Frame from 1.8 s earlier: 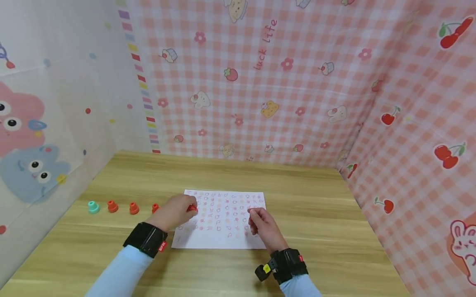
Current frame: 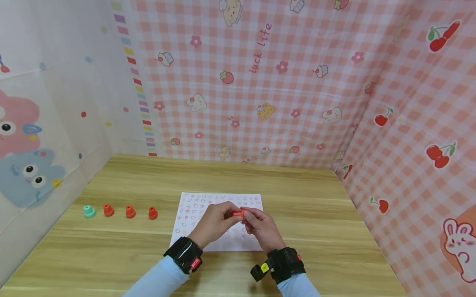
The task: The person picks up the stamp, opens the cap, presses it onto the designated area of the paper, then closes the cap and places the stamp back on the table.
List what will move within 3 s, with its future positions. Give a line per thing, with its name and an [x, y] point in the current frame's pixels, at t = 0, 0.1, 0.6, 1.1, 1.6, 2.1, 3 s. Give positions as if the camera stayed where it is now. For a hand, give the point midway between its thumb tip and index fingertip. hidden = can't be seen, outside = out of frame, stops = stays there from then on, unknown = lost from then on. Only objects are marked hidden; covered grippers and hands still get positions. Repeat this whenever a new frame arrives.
small red stamp: [237, 214] [237, 213] [233, 212] [212, 200] [179, 201] [174, 205] hidden
red stamp cap: [242, 214] [243, 213] [239, 212] [217, 202] [183, 204] hidden hidden
left hand: [240, 214] [241, 213] [238, 212] [217, 200] [187, 201] [177, 205] unknown

